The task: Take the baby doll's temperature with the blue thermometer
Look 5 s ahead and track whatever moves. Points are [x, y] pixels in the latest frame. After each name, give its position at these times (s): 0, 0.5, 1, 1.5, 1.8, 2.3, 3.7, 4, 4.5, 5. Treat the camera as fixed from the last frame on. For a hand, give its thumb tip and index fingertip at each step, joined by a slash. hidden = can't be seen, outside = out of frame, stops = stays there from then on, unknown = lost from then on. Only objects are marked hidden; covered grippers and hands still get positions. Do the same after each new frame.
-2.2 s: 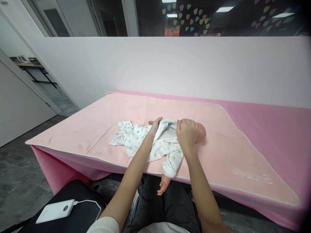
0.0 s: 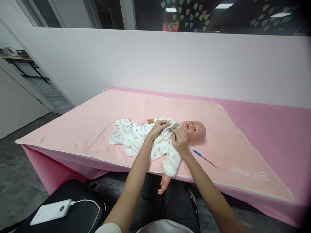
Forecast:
left hand: [172, 124]/[172, 125] [175, 129]/[175, 131] [175, 129]/[174, 133] [174, 129]/[175, 132] [175, 130]/[176, 133] [174, 131]/[175, 133] [174, 134]/[175, 130] [170, 137]/[172, 132] [159, 137]/[163, 134] [165, 140]/[164, 137]
right hand: [176, 134]/[171, 130] [176, 133]/[173, 128] [177, 134]/[173, 130] [176, 133]/[172, 130] [176, 133]/[173, 130] [178, 133]/[174, 128] [175, 134]/[175, 131] [176, 134]/[176, 132] [178, 135]/[177, 131] [168, 137]/[167, 137]

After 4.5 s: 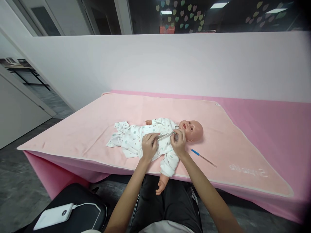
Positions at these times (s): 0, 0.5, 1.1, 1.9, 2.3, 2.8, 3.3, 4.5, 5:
left hand: [156, 138]/[160, 134] [162, 140]/[162, 138] [163, 140]/[163, 137] [162, 140]/[162, 137] [161, 139]/[162, 138] [158, 140]/[162, 138] [161, 140]/[162, 138] stops
right hand: [175, 135]/[173, 131] [165, 138]/[164, 137] stops

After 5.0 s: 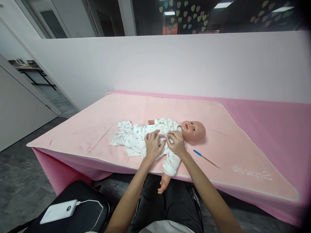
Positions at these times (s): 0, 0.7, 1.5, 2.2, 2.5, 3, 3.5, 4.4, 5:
left hand: [165, 140]/[164, 137] [147, 141]/[152, 139] [153, 141]/[157, 140] [157, 144]/[157, 140] [157, 145]/[158, 138] [156, 144]/[156, 138] [155, 145]/[155, 141] [153, 145]/[155, 142] [155, 144]/[156, 142]
right hand: [168, 137]/[166, 138] [171, 136]/[169, 136] [158, 143]/[157, 142] stops

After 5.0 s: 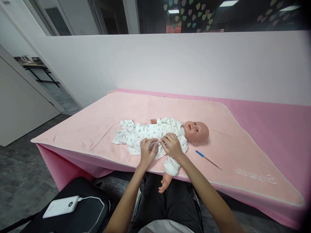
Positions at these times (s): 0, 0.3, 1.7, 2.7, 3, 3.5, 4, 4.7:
blue thermometer: [208, 159] [208, 159] [205, 160] [220, 149] [237, 158] [238, 156] [215, 153] [214, 146]
left hand: [157, 143]/[158, 142] [158, 144]/[158, 142] [150, 141]/[147, 138] [149, 142]/[149, 139] stops
right hand: [161, 141]/[161, 141] [162, 141]/[161, 140] [220, 159]/[223, 174] [210, 144]/[215, 159] [211, 145]/[216, 161] [211, 143]/[217, 159] [210, 141]/[213, 156] [208, 138]/[210, 152]

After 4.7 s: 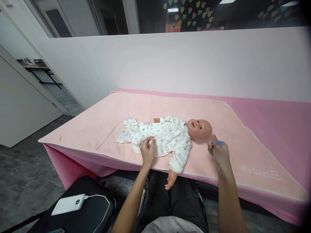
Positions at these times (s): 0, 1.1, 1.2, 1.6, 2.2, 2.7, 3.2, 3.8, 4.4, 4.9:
blue thermometer: [219, 143] [204, 148] [196, 148] [201, 148] [208, 148] [208, 152] stops
left hand: [154, 139]/[154, 138] [154, 140]/[155, 139] [154, 140]/[155, 139] [156, 141]/[157, 139] [154, 140]/[155, 139] [181, 134]/[183, 128] [184, 134]/[185, 133] [179, 133]/[181, 133] stops

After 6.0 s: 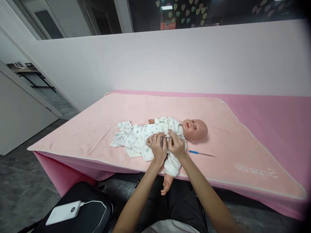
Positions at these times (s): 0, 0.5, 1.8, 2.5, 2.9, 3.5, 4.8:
left hand: [165, 138]/[166, 136] [164, 137]/[166, 135] [157, 141]/[158, 140] [156, 140]/[158, 140] [156, 140]/[157, 140] [156, 140]/[158, 140] [153, 142]/[158, 140]
right hand: [172, 138]/[167, 133] [168, 136]/[166, 134] [163, 142]/[159, 136] [160, 141]/[159, 140] [160, 142]/[159, 140] [160, 141]/[160, 140] [209, 158]/[206, 151]

